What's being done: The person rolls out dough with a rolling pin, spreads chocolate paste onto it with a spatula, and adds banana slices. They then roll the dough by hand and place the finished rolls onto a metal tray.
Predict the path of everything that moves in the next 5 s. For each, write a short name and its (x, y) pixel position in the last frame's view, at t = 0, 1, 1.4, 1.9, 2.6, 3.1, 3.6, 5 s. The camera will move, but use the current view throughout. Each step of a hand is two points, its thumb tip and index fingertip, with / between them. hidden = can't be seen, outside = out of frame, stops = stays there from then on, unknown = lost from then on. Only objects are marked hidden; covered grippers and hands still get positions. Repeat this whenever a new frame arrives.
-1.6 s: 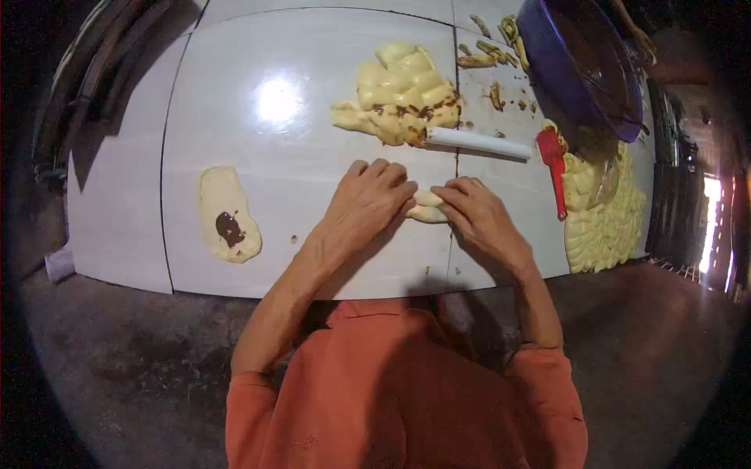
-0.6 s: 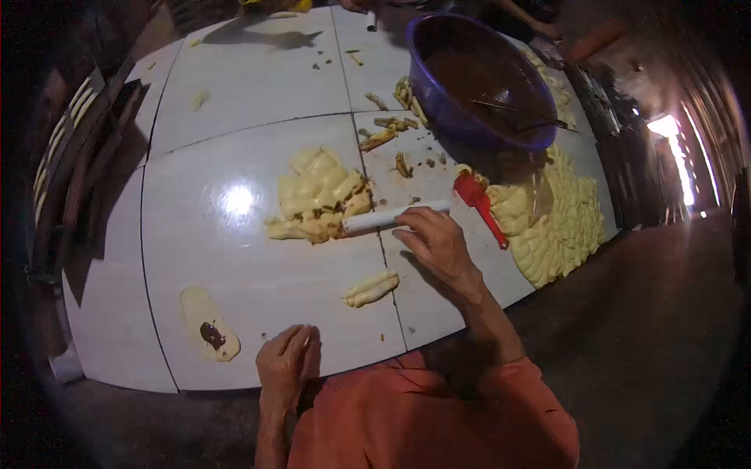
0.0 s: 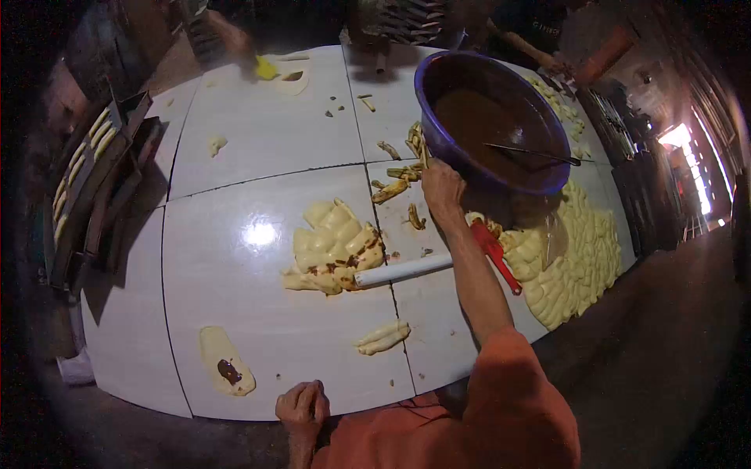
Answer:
banana slice: (424, 150) (396, 164) (260, 365) (220, 380) hidden hidden hidden hidden
left hand: (317, 385)/(314, 382) (316, 388)/(313, 384) (248, 408)/(241, 404) (225, 395)/(218, 387) (202, 370)/(201, 364) (224, 384)/(217, 368) (216, 387)/(208, 368) (222, 372)/(199, 326)
right hand: (425, 165)/(430, 168) (413, 163)/(411, 159) (262, 369)/(261, 358) (225, 382)/(220, 369) (242, 361)/(238, 355) (235, 377)/(228, 364) (237, 380)/(226, 360) (227, 370)/(217, 321)

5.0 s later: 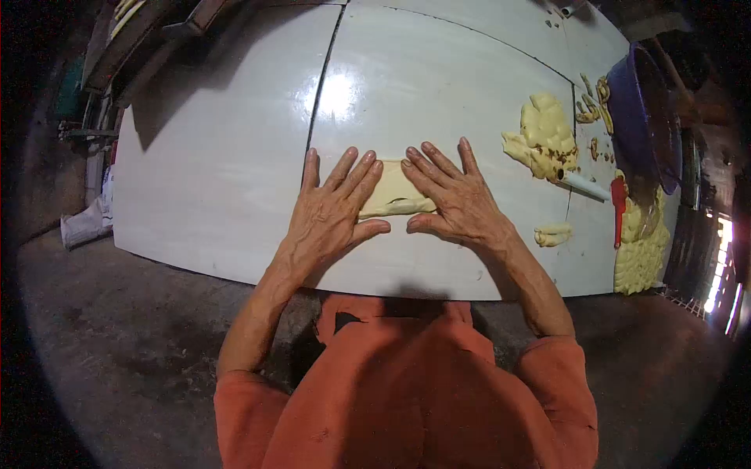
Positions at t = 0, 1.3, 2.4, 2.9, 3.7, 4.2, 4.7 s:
chocolate-filled dough piece: (395, 197) (396, 167) (526, 263) stops
pale yellow dough piece: hidden hidden hidden (574, 112) (580, 90) (639, 50) (445, 211)
left hand: (389, 227)/(375, 159) (373, 177)/(378, 154) (517, 269)/(522, 258) (534, 163)/(526, 131) (571, 113)/(549, 113) (558, 114)/(544, 105) (391, 148)/(386, 130)
right hand: (406, 227)/(410, 159) (420, 179)/(418, 156) (537, 268)/(538, 252) (587, 174)/(587, 163) (565, 86)/(557, 78) (636, 42)/(626, 30) (433, 210)/(418, 205)

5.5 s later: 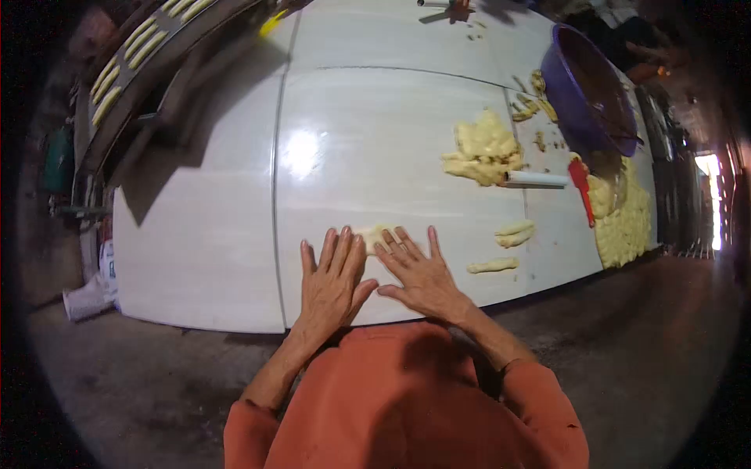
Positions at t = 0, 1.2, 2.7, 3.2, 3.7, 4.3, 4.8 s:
white rolling pin: (536, 179) (479, 210) (383, 255) (373, 246) (367, 179) (427, 165) (427, 165)
left hand: (374, 279)/(355, 234) (361, 282)/(328, 240) (364, 255)/(351, 221) (359, 255)/(338, 221) (331, 126)/(315, 105) (378, 231)/(346, 184) (373, 228)/(345, 185)
right hand: (378, 289)/(378, 243) (505, 229)/(504, 199) (398, 262)/(391, 228) (393, 246)/(385, 214) (374, 139)/(376, 107) (366, 232)/(370, 182) (576, 197)/(586, 191)

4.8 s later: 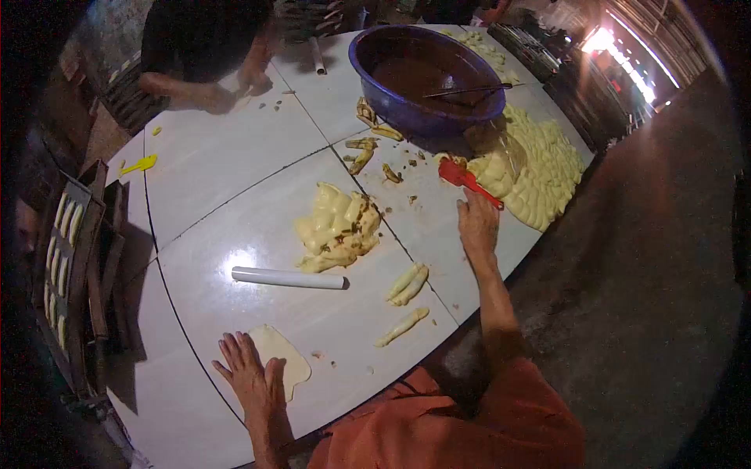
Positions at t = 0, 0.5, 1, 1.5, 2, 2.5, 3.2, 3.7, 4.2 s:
red spatula: (467, 182) (472, 164) (432, 111) (441, 108) (441, 103) (318, 321) (297, 352) (315, 346) (465, 106)
right hand: (459, 202)/(467, 188) (486, 183)/(486, 175) (443, 106)/(442, 99) (453, 104)/(451, 104) (456, 102)/(454, 105) (339, 309)/(332, 300) (317, 359)/(316, 348) (336, 347)/(337, 339) (490, 122)/(489, 109)

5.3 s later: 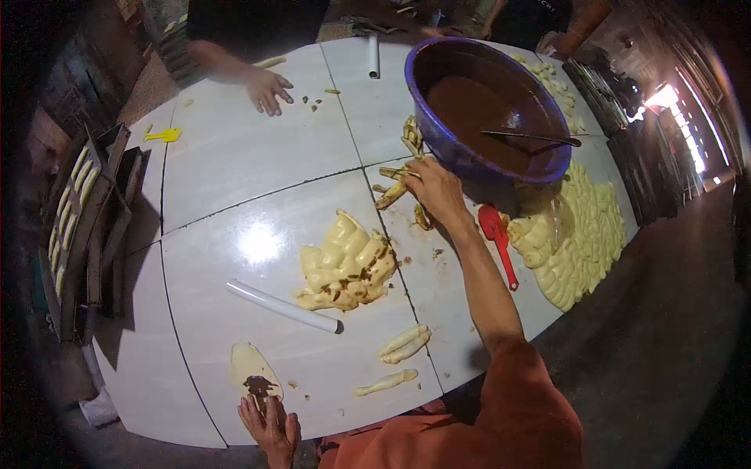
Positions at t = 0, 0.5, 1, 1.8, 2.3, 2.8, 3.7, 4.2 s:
long banana slice: hidden hidden hidden (277, 361) (258, 403) (259, 390) stops
left hand: (288, 412)/(269, 394) (286, 412)/(264, 393) (288, 413)/(264, 394) (257, 416)/(232, 401) (242, 416)/(238, 408) (225, 402)/(219, 394) (254, 415)/(250, 410) (257, 407)/(251, 403)
right hand: (411, 170)/(414, 159) (411, 189)/(413, 184) (408, 130)/(412, 128) (271, 354)/(271, 341) (251, 406)/(251, 396) (259, 394)/(259, 387) (422, 266)/(430, 253) (275, 400)/(271, 392)

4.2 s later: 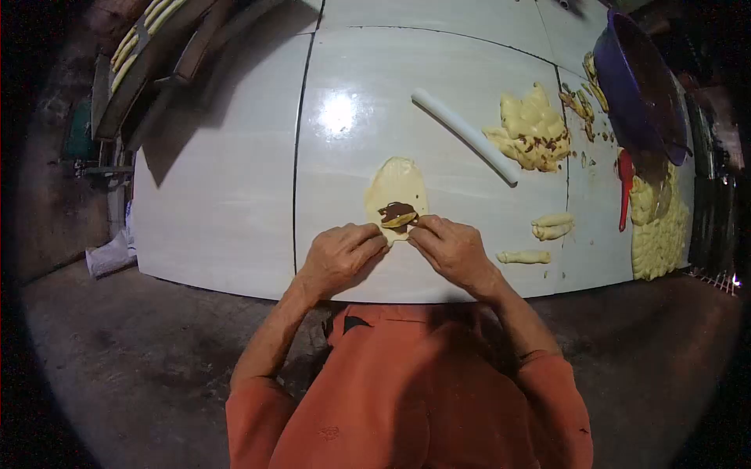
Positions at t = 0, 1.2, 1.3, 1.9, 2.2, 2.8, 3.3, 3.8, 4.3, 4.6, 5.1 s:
pale yellow dough piece: (397, 202) (397, 190) (397, 191) (398, 186) (399, 181) (398, 179) (400, 175) (398, 170) (393, 159) (386, 159) (534, 244)
left hand: (386, 246)/(386, 238) (381, 226)/(378, 204) (383, 229)/(381, 207) (376, 214)/(375, 198) (377, 206)/(377, 187) (376, 196)/(380, 175) (383, 189)/(385, 151) (372, 182)/(378, 160) (369, 159)/(369, 135) (374, 163)/(377, 150) (517, 247)/(522, 234)
right hand: (414, 242)/(415, 230) (414, 217)/(411, 195) (411, 219)/(409, 196) (416, 207)/(421, 195) (414, 200)/(417, 178) (419, 197)/(415, 174) (418, 191)/(414, 162) (418, 181)/(415, 162) (418, 166)/(416, 136) (417, 167)/(418, 163) (553, 252)/(555, 238)

